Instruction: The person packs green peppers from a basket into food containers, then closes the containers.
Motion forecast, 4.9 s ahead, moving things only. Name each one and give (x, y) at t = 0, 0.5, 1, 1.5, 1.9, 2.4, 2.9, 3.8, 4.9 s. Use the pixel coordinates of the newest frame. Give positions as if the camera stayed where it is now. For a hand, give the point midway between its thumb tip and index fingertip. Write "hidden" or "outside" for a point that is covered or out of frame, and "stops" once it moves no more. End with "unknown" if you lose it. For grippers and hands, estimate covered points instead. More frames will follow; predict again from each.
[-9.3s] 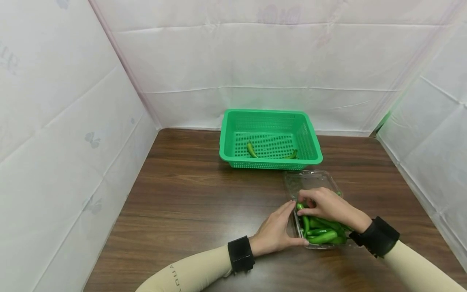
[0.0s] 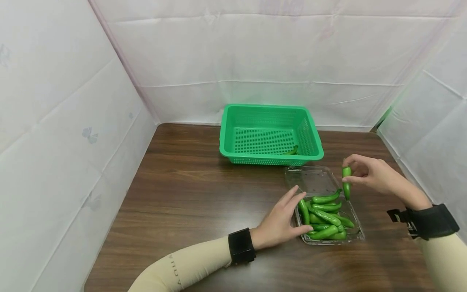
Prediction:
short green pepper: (347, 183) (347, 197) (343, 203) (342, 205) stops
left hand: (304, 210) (308, 223) stops
right hand: (338, 176) (341, 188) (336, 199) (336, 200) (334, 201) (336, 204) (337, 203) (339, 183) (318, 166)

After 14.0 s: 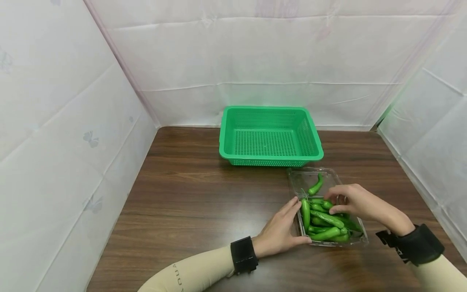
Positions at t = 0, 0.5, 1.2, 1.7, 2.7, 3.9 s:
pair of green peppers: (331, 207) (339, 207) stops
left hand: (301, 221) (290, 195) (284, 182) (288, 186) (294, 204) (290, 178)
right hand: (322, 208) (327, 203) (334, 179) (337, 183) (346, 192) (349, 190)

